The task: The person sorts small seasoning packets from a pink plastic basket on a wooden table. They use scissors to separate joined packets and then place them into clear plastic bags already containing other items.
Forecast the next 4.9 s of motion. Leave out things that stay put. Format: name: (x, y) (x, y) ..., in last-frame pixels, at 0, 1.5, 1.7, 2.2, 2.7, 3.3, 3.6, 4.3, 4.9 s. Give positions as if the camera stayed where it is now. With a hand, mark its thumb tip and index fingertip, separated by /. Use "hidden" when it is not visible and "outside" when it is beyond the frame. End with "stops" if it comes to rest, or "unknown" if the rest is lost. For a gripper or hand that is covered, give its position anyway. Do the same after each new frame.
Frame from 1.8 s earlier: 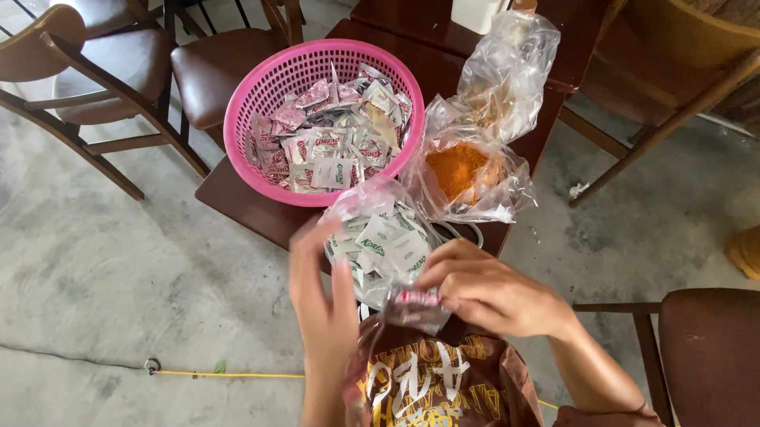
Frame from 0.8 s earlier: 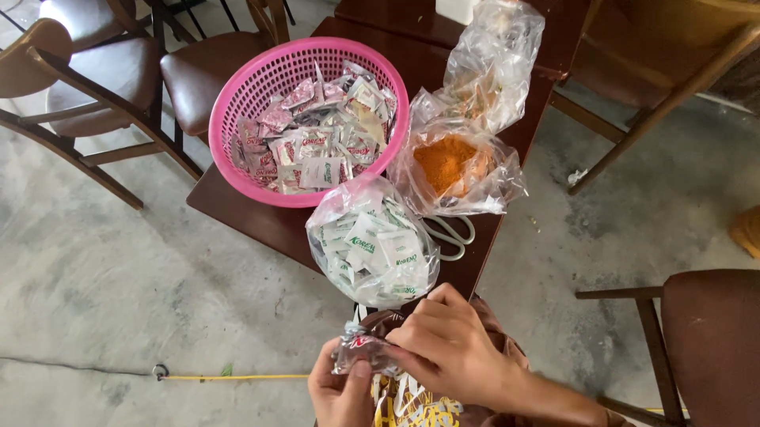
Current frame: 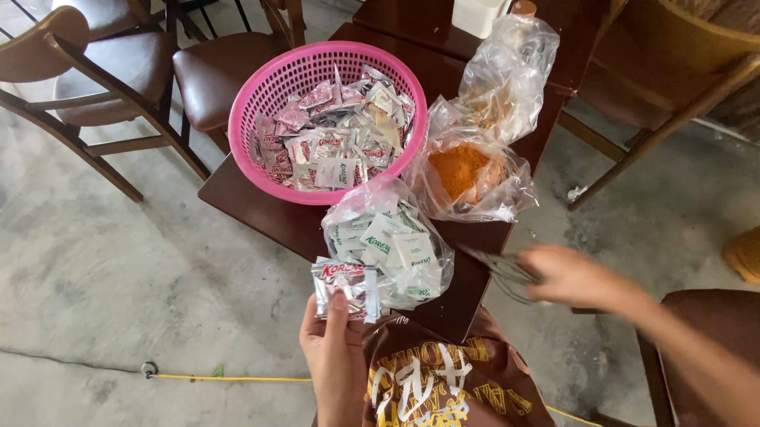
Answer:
silver seasoning packet with red logo: (346, 289) (389, 266) (383, 265) (363, 246) (336, 268) (363, 266) (414, 271) (496, 141) (474, 133)
gray-handled scissors: (501, 268) (432, 277) (425, 272) (409, 258) (428, 235) (476, 271) (453, 261) (444, 254) (444, 254)
left hand: (336, 297)/(342, 285) (382, 267)/(383, 256) (375, 265)/(377, 254) (360, 257)/(365, 251) (336, 270)/(346, 261) (362, 269)/(365, 258) (419, 279)/(419, 262) (512, 139)/(506, 141) (462, 150)/(459, 142)
right hand: (530, 290)/(519, 255) (416, 309)/(441, 289) (402, 295)/(426, 282) (385, 271)/(428, 272) (418, 239)/(452, 255) (483, 284)/(498, 277) (477, 264)/(481, 245) (509, 152)/(493, 148) (490, 127)/(484, 122)

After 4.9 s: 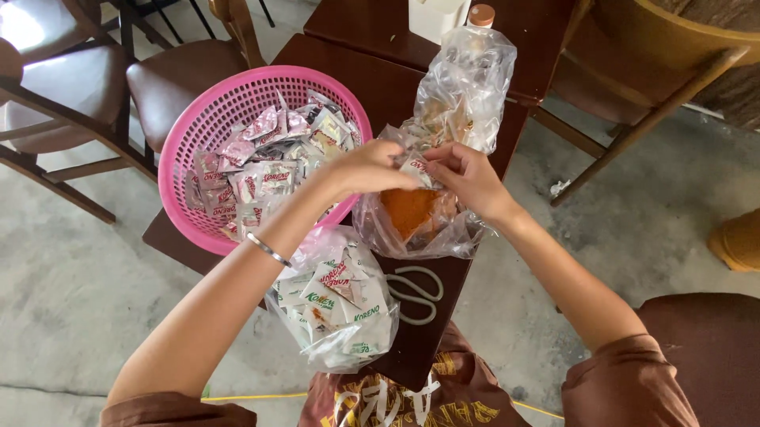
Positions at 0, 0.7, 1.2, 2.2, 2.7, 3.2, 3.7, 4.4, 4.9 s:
silver seasoning packet with red logo: (416, 171) (420, 177) (417, 188) (421, 190) (424, 194) (416, 194) stops
left hand: (402, 191)/(401, 178) (416, 192)/(406, 175) (414, 198)/(407, 184) (401, 200)/(405, 158) (397, 205)/(414, 165) (413, 200)/(412, 189) (403, 192)/(399, 192) (395, 188)/(395, 187) (400, 188)/(400, 193)
right hand: (431, 165)/(426, 157) (429, 186)/(428, 171) (434, 192)/(426, 183) (432, 187)/(426, 179) (433, 192)/(430, 186) (431, 197)/(429, 187) (436, 191)/(431, 180) (432, 192)/(436, 187) (434, 191)/(439, 188)

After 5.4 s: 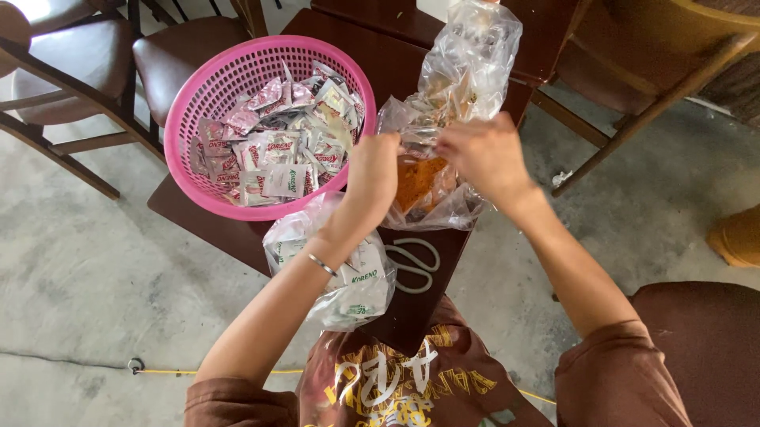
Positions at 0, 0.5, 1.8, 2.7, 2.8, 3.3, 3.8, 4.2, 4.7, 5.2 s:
silver seasoning packet with red logo: (418, 147) (420, 147) (421, 142) (424, 138) (426, 140) (430, 141) (428, 142) (423, 142) (393, 160) hidden
left hand: (401, 149)/(401, 153) (402, 146)/(400, 151) (399, 146)/(402, 146) (404, 147)/(405, 147) (405, 147)/(406, 148) (406, 151)/(412, 150) (410, 157)/(408, 143) (305, 178)/(297, 148) (288, 233)/(275, 195) (272, 230)/(268, 215)
right hand: (433, 154)/(439, 149) (428, 157)/(419, 132) (433, 151)/(430, 140) (431, 161)/(428, 142) (431, 157)/(430, 145) (438, 161)/(434, 146) (437, 158)/(439, 146) (434, 158)/(434, 146) (418, 164)/(418, 152) (320, 265)/(309, 251)

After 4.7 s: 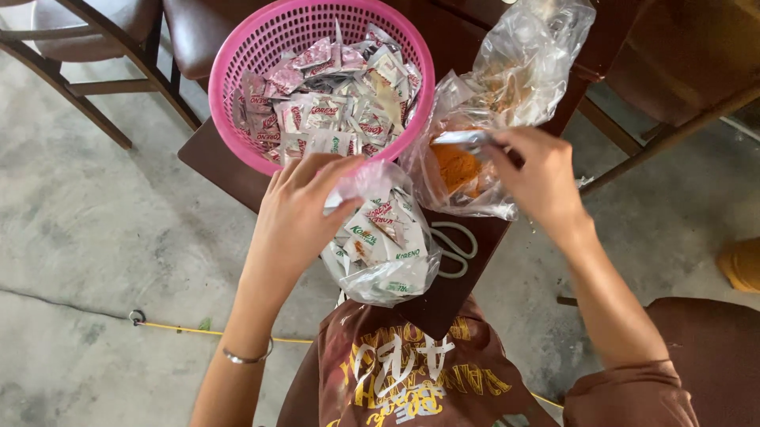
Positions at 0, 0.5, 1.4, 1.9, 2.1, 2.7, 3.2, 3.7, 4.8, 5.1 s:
bunch of silver seasoning packets: hidden hidden (293, 112) (307, 71) (322, 40) (331, 63) (293, 52) (284, 51) (302, 63) (322, 73)
left hand: (361, 201)/(357, 159) (344, 195)/(343, 180) (336, 255)/(325, 225) (296, 253)/(287, 229) (267, 198)/(256, 173) (308, 82)/(319, 87) (291, 75)/(295, 66) (276, 70)/(290, 57) (295, 76)/(302, 66) (311, 86)/(314, 71)
right hand: (489, 147)/(492, 135) (370, 239)/(361, 224) (292, 132)/(310, 96) (295, 92)/(307, 70) (311, 48)/(328, 34) (348, 54)/(350, 56) (315, 81)/(325, 43) (358, 46)/(364, 41) (364, 98)/(367, 74) (358, 102)/(343, 84)

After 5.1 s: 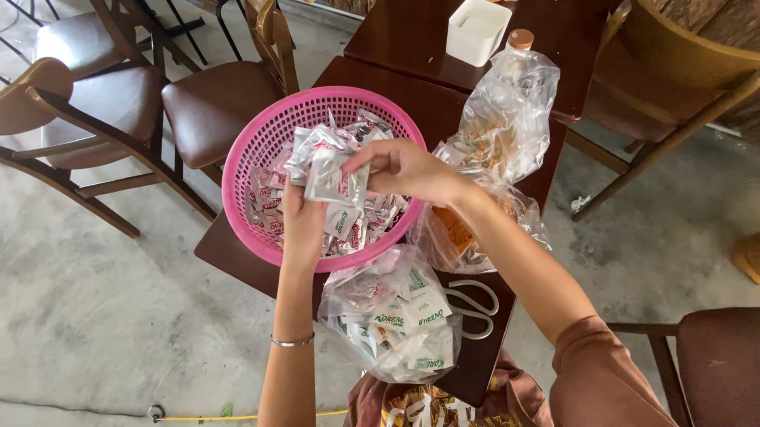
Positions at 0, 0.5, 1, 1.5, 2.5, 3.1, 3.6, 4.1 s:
bunch of silver seasoning packets: (329, 166) (341, 157) (350, 169) (341, 181) (349, 185) (347, 210) (352, 214) (346, 232)
left hand: (319, 176)/(319, 161) (328, 179)/(338, 172) (341, 189)/(352, 166) (359, 192)/(348, 178) (358, 193)/(354, 177) (358, 214)/(356, 191) (364, 220)/(362, 197) (357, 238)/(352, 206)
right hand: (367, 190)/(351, 175) (358, 159)/(375, 166) (361, 163)/(358, 141) (358, 185)/(344, 148) (373, 177)/(378, 176) (377, 202)/(388, 204) (383, 212)/(395, 212) (377, 220)/(388, 220)

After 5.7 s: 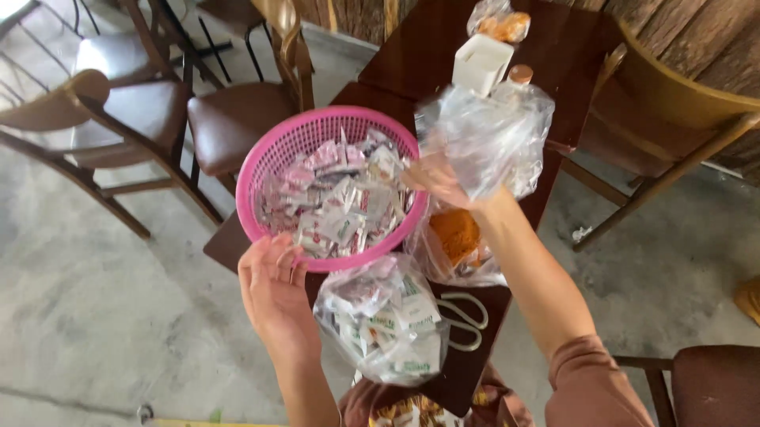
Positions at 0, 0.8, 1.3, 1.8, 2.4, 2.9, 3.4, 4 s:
gray-handled scissors: (451, 318) (451, 318) (451, 318) (451, 318) (451, 318) (451, 318) (458, 320) (489, 316)
bunch of silver seasoning packets: (356, 208) (381, 181) (375, 207) stops
silver seasoning packet with red logo: hidden hidden (411, 151) (412, 130) (410, 171) (418, 286) (379, 288) (364, 296)
left hand: (257, 265)/(264, 243) (293, 264)/(299, 243) (284, 270)/(291, 249) (287, 273)/(293, 252) (324, 271)/(325, 247) (408, 288)/(402, 265) (378, 298)/(375, 283) (359, 307)/(355, 288)
right hand: (421, 170)/(414, 158) (408, 177)/(410, 175) (406, 173)/(412, 172) (403, 159)/(406, 160) (417, 201)/(428, 207) (448, 281)/(459, 281) (472, 318)/(471, 302) (528, 344)/(512, 309)

